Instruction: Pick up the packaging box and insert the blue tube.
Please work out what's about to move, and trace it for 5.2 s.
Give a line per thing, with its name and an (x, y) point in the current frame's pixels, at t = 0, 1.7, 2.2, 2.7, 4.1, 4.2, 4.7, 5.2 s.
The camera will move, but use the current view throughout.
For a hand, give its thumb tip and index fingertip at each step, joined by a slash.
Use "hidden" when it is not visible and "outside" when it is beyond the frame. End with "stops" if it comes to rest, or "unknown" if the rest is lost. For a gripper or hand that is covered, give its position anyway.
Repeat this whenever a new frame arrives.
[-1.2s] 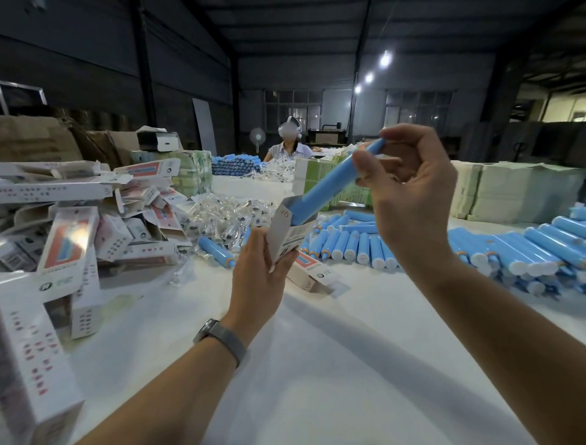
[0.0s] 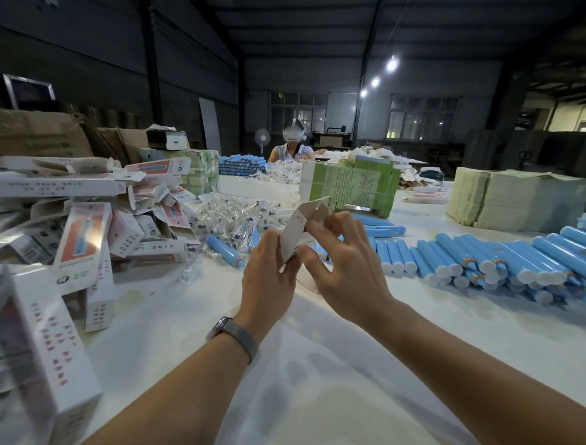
white printed packaging box: (297, 233) (257, 226) (260, 225) (268, 227) (296, 253) (296, 254) (293, 259) (296, 261)
small clear plastic packet: hidden hidden (284, 190) (304, 190) hidden hidden hidden hidden
left hand: (297, 252)/(285, 249) (255, 237)/(244, 232) (257, 238)/(245, 232) (275, 239)/(254, 239) (280, 226)/(272, 191) (278, 225)/(274, 189) (271, 227)/(281, 205) (276, 226)/(289, 204)

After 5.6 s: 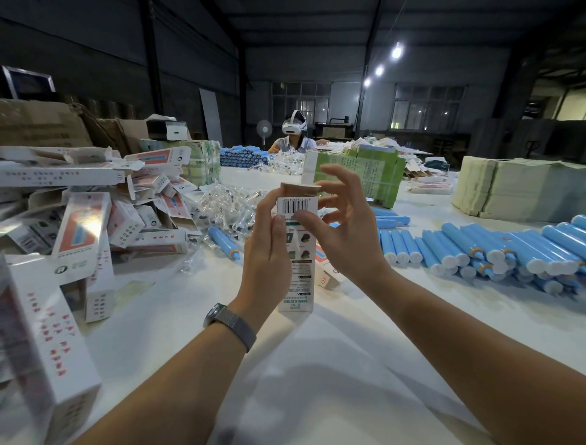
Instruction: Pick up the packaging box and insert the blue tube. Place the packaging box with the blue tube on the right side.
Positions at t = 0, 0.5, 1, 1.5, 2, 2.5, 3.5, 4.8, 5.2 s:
left hand: (279, 213)/(290, 188) (280, 212)/(291, 191) (281, 210)/(292, 192) (283, 200)/(289, 200) (290, 203)/(296, 196) (294, 206)/(292, 187) (288, 204)/(289, 199) unknown
right hand: (295, 208)/(321, 169) (299, 209)/(300, 194) (303, 196)/(301, 200) (297, 202)/(299, 202) (294, 200)/(296, 203) (296, 193)/(294, 196) (298, 202)/(313, 200) unknown

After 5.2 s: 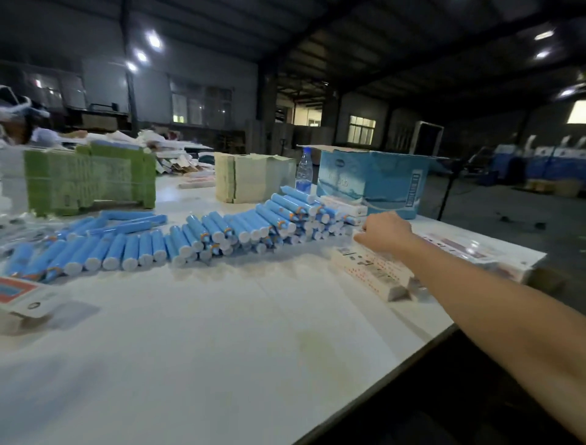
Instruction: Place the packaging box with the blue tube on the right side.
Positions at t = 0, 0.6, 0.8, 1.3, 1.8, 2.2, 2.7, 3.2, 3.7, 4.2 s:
blue tube: (131, 251) (131, 251) (131, 251) (131, 251) (131, 251) (131, 251) (131, 251) (127, 241) (114, 225) (98, 205)

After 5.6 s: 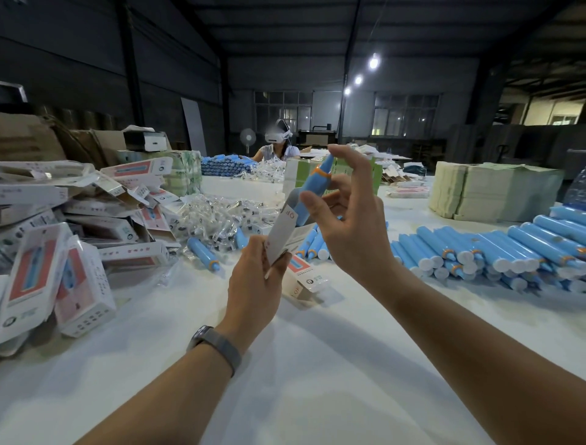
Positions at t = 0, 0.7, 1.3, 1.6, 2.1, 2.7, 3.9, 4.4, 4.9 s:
white printed packaging box: (285, 235) (278, 230) (149, 217) (136, 218) (157, 208) (250, 217) (277, 248) (274, 252) (276, 264)
small clear plastic packet: hidden hidden hidden hidden (213, 230) (280, 184) hidden hidden hidden
left hand: (285, 251)/(273, 253) (281, 251)/(271, 253) (170, 230)/(164, 233) (156, 234)/(148, 235) (177, 227)/(171, 230) (252, 237)/(241, 238) (283, 247)/(254, 211) (278, 239)/(266, 203) (278, 241)/(271, 205)
right hand: (300, 192)/(327, 151) (278, 219)/(285, 223) (218, 192)/(208, 186) (191, 262)/(186, 256) (214, 226)/(213, 223) (290, 177)/(291, 166) (277, 216)/(295, 190) (274, 220)/(283, 192) (270, 222)/(280, 206)

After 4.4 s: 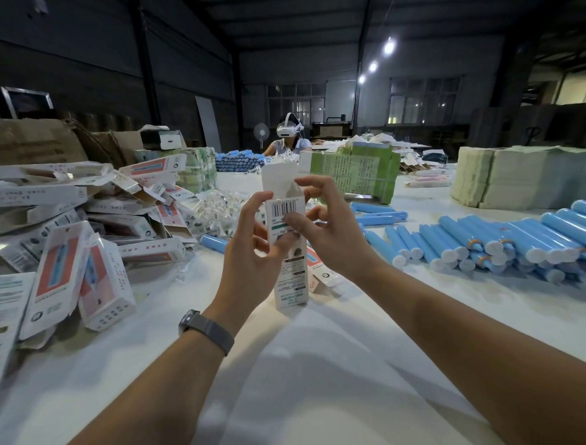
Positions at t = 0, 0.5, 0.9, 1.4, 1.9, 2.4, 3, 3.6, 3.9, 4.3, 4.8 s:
white printed packaging box: (288, 246) (290, 258) (291, 260) (293, 262) (295, 268) (295, 271) (296, 268) stops
left hand: (292, 233)/(278, 196) (292, 234)/(284, 197) (290, 234)/(265, 192) (298, 237)/(284, 193) (306, 244)/(285, 203) (279, 206)/(285, 207) (283, 208)/(282, 201) (280, 210)/(277, 192) (281, 213)/(277, 193) (285, 215)/(278, 192) (286, 214)/(280, 195)
right hand: (287, 213)/(295, 183) (283, 214)/(293, 198) (285, 218)/(291, 192) (291, 207)/(296, 205) (290, 210)/(292, 206) (290, 208)/(292, 210) (290, 202)/(290, 204) (291, 195)/(294, 201) (284, 204)/(284, 203) (288, 195)/(297, 206) (293, 190)/(302, 203)

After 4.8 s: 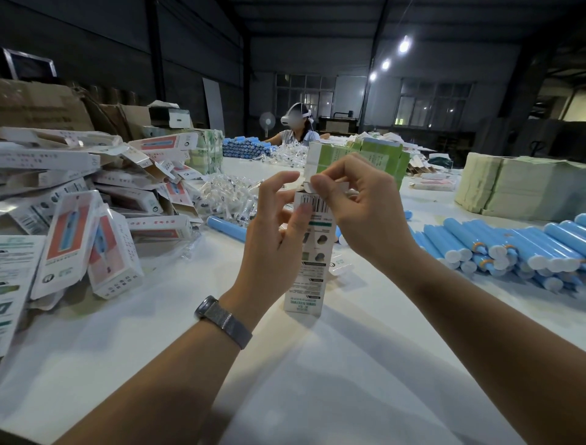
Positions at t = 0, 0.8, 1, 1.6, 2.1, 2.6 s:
white printed packaging box: (311, 250) (313, 244) (318, 243) (320, 242) (316, 244) (311, 244)
left hand: (305, 198)/(302, 177) (342, 234)/(304, 174) (344, 237)/(315, 178) (341, 243)/(299, 165) (338, 241)/(309, 179) (338, 238)/(304, 190)
right hand: (314, 174)/(321, 188) (303, 176)/(319, 189) (313, 179)/(317, 184) (307, 177)/(317, 185) (303, 179)/(302, 186) (324, 188)/(321, 186)

